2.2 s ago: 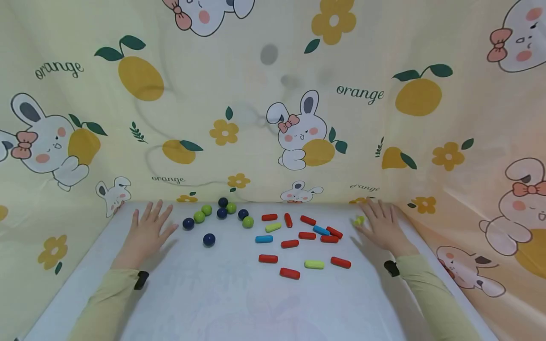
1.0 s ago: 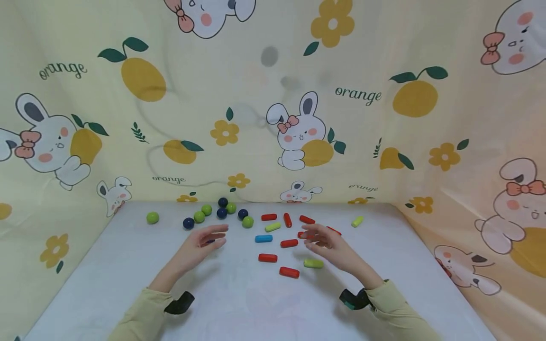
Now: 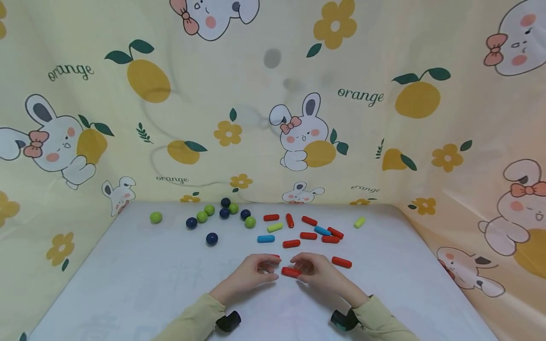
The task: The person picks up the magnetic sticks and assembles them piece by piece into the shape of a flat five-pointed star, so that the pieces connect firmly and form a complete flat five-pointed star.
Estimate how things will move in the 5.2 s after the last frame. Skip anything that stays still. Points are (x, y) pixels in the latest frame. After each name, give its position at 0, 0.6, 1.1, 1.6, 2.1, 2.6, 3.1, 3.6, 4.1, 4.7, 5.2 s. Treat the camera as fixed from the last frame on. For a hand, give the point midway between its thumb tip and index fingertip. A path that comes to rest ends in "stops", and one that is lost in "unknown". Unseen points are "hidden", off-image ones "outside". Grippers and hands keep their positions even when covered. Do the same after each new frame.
red magnetic stick: (291, 272) (290, 273) (280, 274) (264, 285) (264, 287) (263, 287) (263, 287) stops
dark blue magnetic ball: (212, 239) (212, 239) (212, 239) (212, 239) (212, 239) (212, 239) (212, 240) (218, 246) (234, 267) (246, 280) (248, 281)
left hand: (285, 267) (290, 270) (280, 273) (263, 284) (262, 286) (242, 255) (224, 239) (228, 246) (243, 264) (255, 277) (257, 279)
right hand: (298, 269) (298, 272) (288, 274) (271, 285) stops

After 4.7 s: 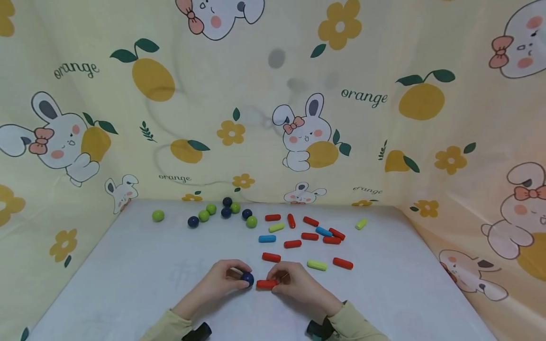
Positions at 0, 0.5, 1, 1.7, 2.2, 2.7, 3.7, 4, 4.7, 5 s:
red magnetic stick: (266, 284) (267, 284) (265, 284) (263, 289) (261, 290) (260, 290) (261, 288) (264, 287) (270, 275) (269, 273)
dark blue magnetic ball: (247, 279) (249, 281) (249, 279) (248, 278) (248, 276) (249, 276) (247, 279) (247, 284) (259, 288) (259, 287)
red magnetic stick: (271, 257) (271, 257) (271, 257) (271, 257) (270, 257) (267, 265) (258, 268) (255, 269) (250, 274) (249, 274)
right hand: (274, 283) (273, 283) (273, 283) (277, 252) (276, 257) (272, 264) (272, 275) (269, 285) (275, 268) (276, 266)

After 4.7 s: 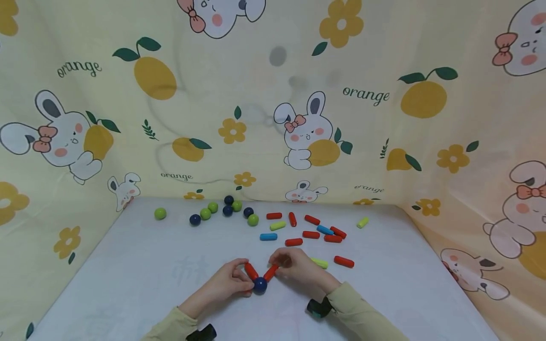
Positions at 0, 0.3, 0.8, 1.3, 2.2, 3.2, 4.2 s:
red magnetic stick: (271, 273) (270, 271) (269, 276) (271, 271) (273, 262) stops
dark blue magnetic ball: (260, 285) (260, 284) (260, 285) (266, 282) (277, 277) stops
red magnetic stick: (251, 272) (250, 272) (251, 272) (252, 273) (260, 277) (263, 280) (264, 283)
dark blue magnetic ball: (195, 220) (195, 220) (195, 220) (195, 220) (195, 220) (195, 220) (222, 235)
left hand: (257, 273) (255, 271) (254, 270) (255, 272) (254, 269) (206, 213) (229, 232)
right hand: (276, 266) (277, 264) (267, 283) (270, 280) (279, 275) (283, 277) (284, 278)

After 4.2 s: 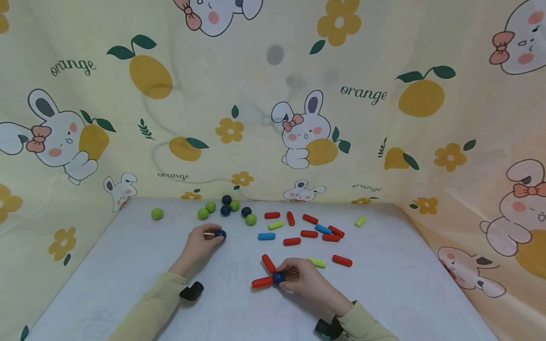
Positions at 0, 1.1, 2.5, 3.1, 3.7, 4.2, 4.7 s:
dark blue magnetic ball: (220, 235) (259, 251) (267, 251) stops
green magnetic ball: (203, 214) (203, 214) (203, 214) (203, 214) (207, 223) (231, 250) (243, 272)
left hand: (227, 232) (264, 246) (205, 200) (204, 199) (215, 222) (238, 246) (251, 269)

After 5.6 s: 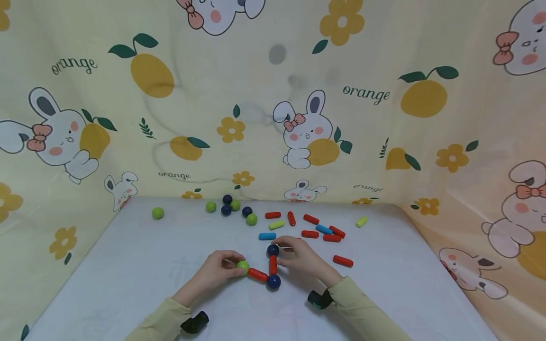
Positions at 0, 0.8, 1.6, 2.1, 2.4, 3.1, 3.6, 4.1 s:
red magnetic stick: (273, 265) (265, 278) (258, 285) stops
dark blue magnetic ball: (273, 281) (250, 289) (241, 287) stops
red magnetic stick: (258, 275) (249, 271) stops
dark blue magnetic ball: (273, 250) (279, 269) (275, 282) stops
green magnetic ball: (243, 268) (248, 255) (252, 256) stops
lime green magnetic stick: (318, 263) (318, 263) (318, 263) (316, 261) (312, 260) (274, 256) (268, 256) (267, 254)
left hand: (252, 264) (253, 252) (258, 253) (258, 253) (259, 254) (259, 256) (260, 256) (263, 253)
right hand: (279, 251) (283, 267) (305, 260) (319, 261) (314, 261) (279, 256) (271, 256) (272, 251)

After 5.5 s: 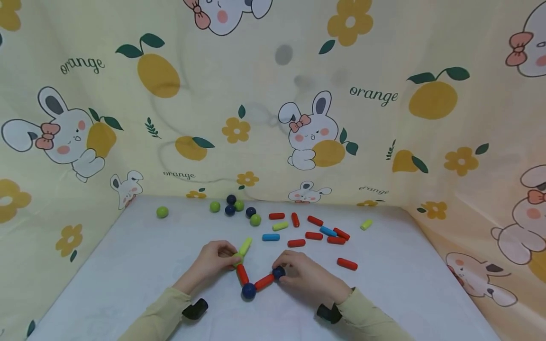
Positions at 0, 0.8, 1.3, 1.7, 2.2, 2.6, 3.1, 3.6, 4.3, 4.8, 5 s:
dark blue magnetic ball: (248, 291) (248, 292) (249, 293) (249, 293) (249, 293) (249, 293) (249, 293) (249, 293) (248, 294) (259, 296) (265, 297)
red magnetic stick: (242, 275) (241, 276) (242, 276) (242, 276) (242, 276) (242, 276) (242, 276) (242, 276) (241, 278) (246, 284) (249, 288)
green magnetic ball: (236, 260) (236, 261) (236, 262) (236, 263) (236, 262) (236, 262) (235, 262) (234, 263) (235, 263) (235, 272) (234, 281)
lime green magnetic stick: (245, 247) (243, 247) (243, 248) (242, 248) (243, 247) (243, 249) (244, 249) (244, 250) (244, 250) (240, 259) (239, 266)
green magnetic ball: (255, 220) (255, 220) (254, 220) (258, 226) (252, 232) (251, 235) (251, 236) (251, 238) (252, 239) (246, 243) (244, 250)
left hand: (245, 256) (244, 257) (244, 258) (244, 257) (244, 258) (244, 258) (245, 258) (244, 256) (254, 238) (251, 246) (249, 252)
right hand: (280, 274) (268, 216) (260, 219) (258, 225) (254, 230) (255, 232) (255, 233) (268, 235) (276, 269) (280, 267) (280, 264)

